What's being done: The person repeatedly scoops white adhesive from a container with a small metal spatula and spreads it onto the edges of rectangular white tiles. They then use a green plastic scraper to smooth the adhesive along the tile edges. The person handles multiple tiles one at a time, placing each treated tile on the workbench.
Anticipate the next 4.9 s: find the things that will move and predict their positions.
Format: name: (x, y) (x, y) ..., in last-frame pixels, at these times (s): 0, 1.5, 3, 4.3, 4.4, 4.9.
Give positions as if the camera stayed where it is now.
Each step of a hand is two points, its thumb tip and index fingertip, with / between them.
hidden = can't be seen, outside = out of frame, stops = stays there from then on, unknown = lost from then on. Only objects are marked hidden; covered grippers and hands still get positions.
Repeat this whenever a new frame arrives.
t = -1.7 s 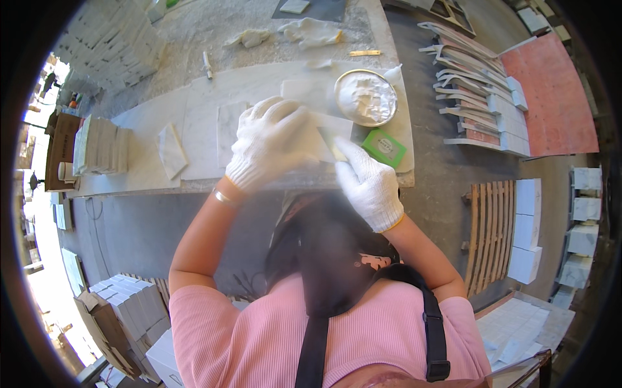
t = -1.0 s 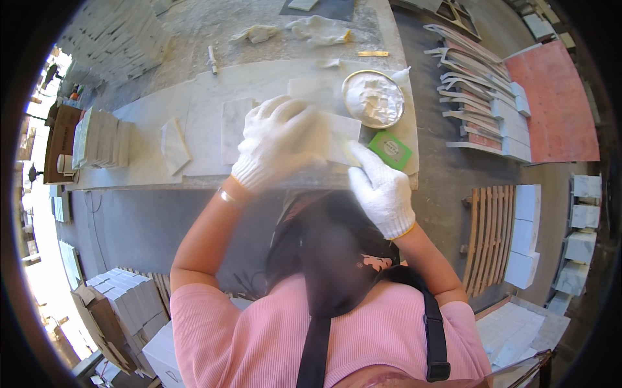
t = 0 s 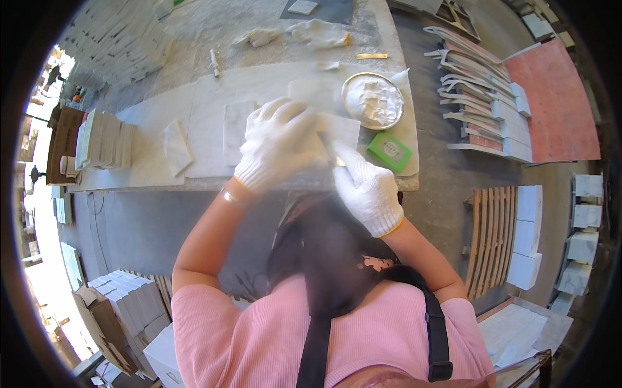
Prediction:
small metal spatula blade: (329, 149) (385, 164) (341, 141) (340, 121) (341, 127) (340, 146)
rectangular white marble tile: (319, 134) (318, 133) (330, 147) stops
left hand: (320, 163)/(313, 113) (369, 182)/(370, 171) (317, 171)/(321, 125) stops
right hand: (342, 169)/(338, 147) (392, 186)/(393, 158) (350, 157)/(341, 138) (351, 141)/(343, 124) (351, 146)/(343, 129) (352, 163)/(342, 145)

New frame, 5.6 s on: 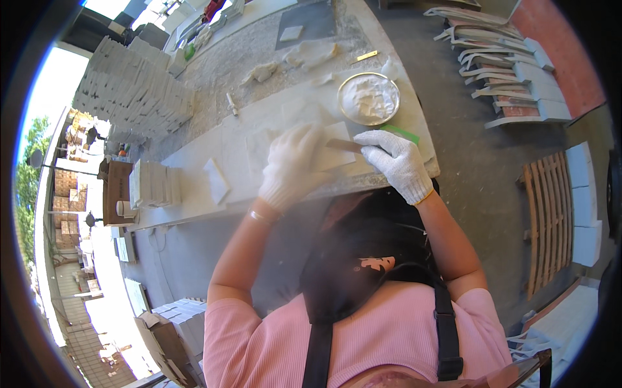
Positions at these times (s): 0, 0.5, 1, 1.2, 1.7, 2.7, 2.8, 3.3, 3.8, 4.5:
small metal spatula blade: (344, 145) (377, 148) (393, 113) (387, 101) stops
green plastic scraper block: (400, 136) (400, 136) (400, 136) (400, 136) (396, 141) (377, 144) (377, 128) (357, 125) (368, 137) (366, 121)
rectangular white marble tile: (319, 151) (315, 146) (308, 142) (313, 144) (318, 152) (331, 150) (331, 148) (326, 151) (325, 152) (320, 155)
left hand: (329, 171)/(321, 130) (321, 163)/(323, 134) (312, 131)/(314, 123) (321, 140)/(320, 122) (326, 179)/(318, 133) (331, 174)/(327, 135) (332, 175)/(329, 136) (332, 175)/(329, 135) (329, 174)/(323, 136) (323, 179)/(317, 139)
right hand: (369, 151)/(362, 139) (401, 161)/(394, 146) (412, 123)/(410, 108) (403, 106)/(399, 97) (405, 142)/(414, 123) (378, 144)/(385, 110) (380, 144)/(386, 106) (374, 144)/(377, 107) (371, 149)/(373, 111) (372, 145)/(379, 105)

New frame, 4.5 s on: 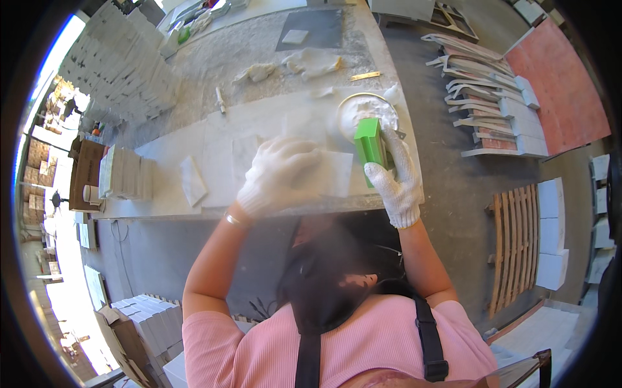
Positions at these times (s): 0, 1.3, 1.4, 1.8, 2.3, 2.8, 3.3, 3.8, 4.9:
green plastic scraper block: (371, 147) (359, 153) (362, 162) (359, 171) (385, 155) (372, 187) (354, 171) (350, 157) (344, 165)
left hand: (315, 197)/(315, 155) (325, 197)/(323, 155) (326, 197)/(323, 155) (325, 198)/(323, 157) (294, 194)/(280, 152) (308, 152)/(311, 128) (321, 154)/(322, 126) stops
right hand: (371, 171)/(384, 132) (361, 166)/(378, 131) (361, 168)/(376, 131) (360, 175)/(379, 133) (400, 155)/(381, 140) (400, 185)/(367, 174) (354, 182)/(363, 148) (348, 173)/(359, 132) (346, 187)/(352, 143)

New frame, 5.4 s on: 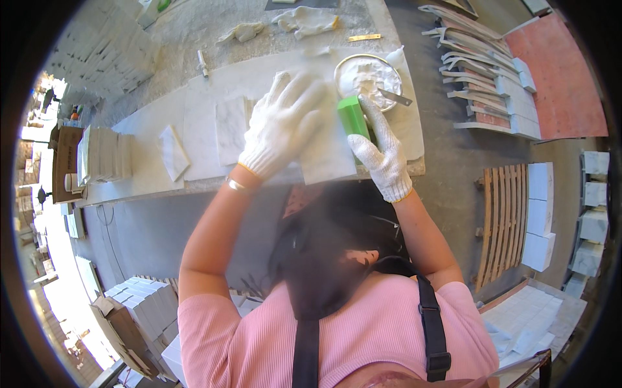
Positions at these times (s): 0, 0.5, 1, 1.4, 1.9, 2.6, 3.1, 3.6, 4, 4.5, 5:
green plastic scraper block: (355, 121) (362, 144) (360, 158) (353, 149) (355, 160) (351, 110) (360, 128) (364, 135) stops
right hand: (352, 146)/(363, 103) (357, 158)/(367, 116) (357, 180)/(367, 125) (351, 174)/(360, 119) (353, 181)/(358, 128) (347, 134)/(358, 93) (362, 146)/(361, 117) (378, 173)/(353, 158) (350, 188)/(363, 137) (371, 150)/(378, 124) (361, 167)/(346, 143)

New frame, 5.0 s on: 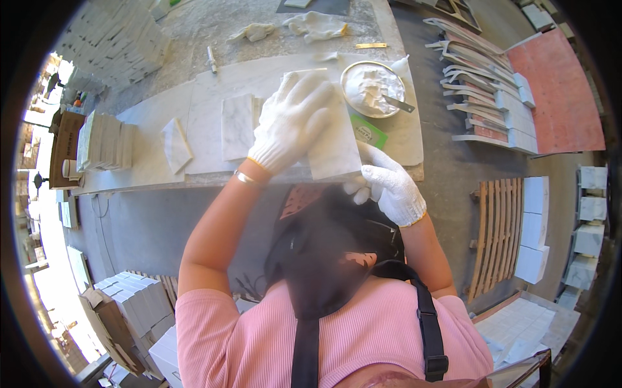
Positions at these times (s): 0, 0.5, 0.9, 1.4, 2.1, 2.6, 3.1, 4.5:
rectangular white marble tile: (329, 131) (329, 128) (343, 133) (346, 165) (234, 123) stops
rectangular white marble tile: hidden hidden (306, 110) (306, 110) (306, 110) (306, 110) (305, 112) (170, 145)
left hand: (327, 116)/(330, 86) (328, 115)/(329, 84) (294, 144)/(274, 111) (336, 185)/(329, 152) (219, 120)/(218, 109) (271, 123)/(253, 98) (305, 131)/(288, 113) (267, 122)/(238, 94)
right hand: (364, 168)/(349, 145) (353, 161)/(343, 160) (361, 178)/(352, 167) (359, 219)/(356, 197) (382, 202)/(382, 173) (361, 174)/(360, 146) (342, 167)/(345, 129) (348, 170)/(352, 137)

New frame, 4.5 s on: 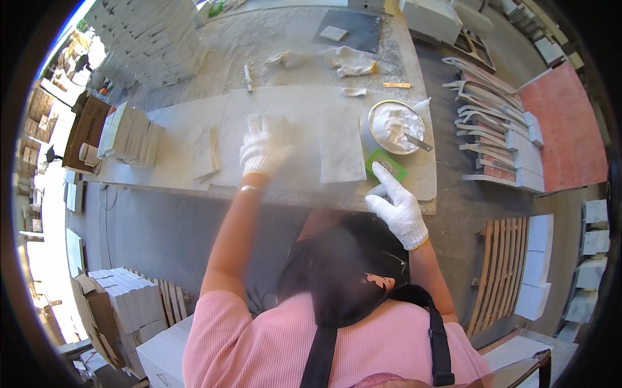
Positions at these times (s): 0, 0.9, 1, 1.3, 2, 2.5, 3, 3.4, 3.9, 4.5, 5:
rectangular white marble tile: (342, 145) (331, 149) (330, 149) (212, 146) (200, 156) stops
rectangular white marble tile: hidden hidden hidden (335, 151) (335, 151) (335, 152) (347, 154) (370, 205) (384, 220) (369, 207) (398, 209)
left hand: (296, 147)/(271, 116) (326, 158)/(301, 127) (318, 154)/(297, 125) (199, 153)/(187, 140) (254, 163)/(250, 149) (322, 172)/(310, 153) (334, 171)/(325, 150) (367, 205)/(362, 176) (382, 221)/(379, 191) (368, 196)/(371, 175) (396, 196)/(394, 185)
right hand: (369, 200)/(375, 170) (345, 207)/(349, 171) (346, 208)/(350, 173) (364, 209)/(369, 176) (363, 208)/(370, 176) (352, 209)/(353, 181) (371, 192)/(362, 177) (375, 225)/(376, 204) (401, 187)/(406, 172) (429, 174)/(430, 164) (417, 152)/(423, 141)

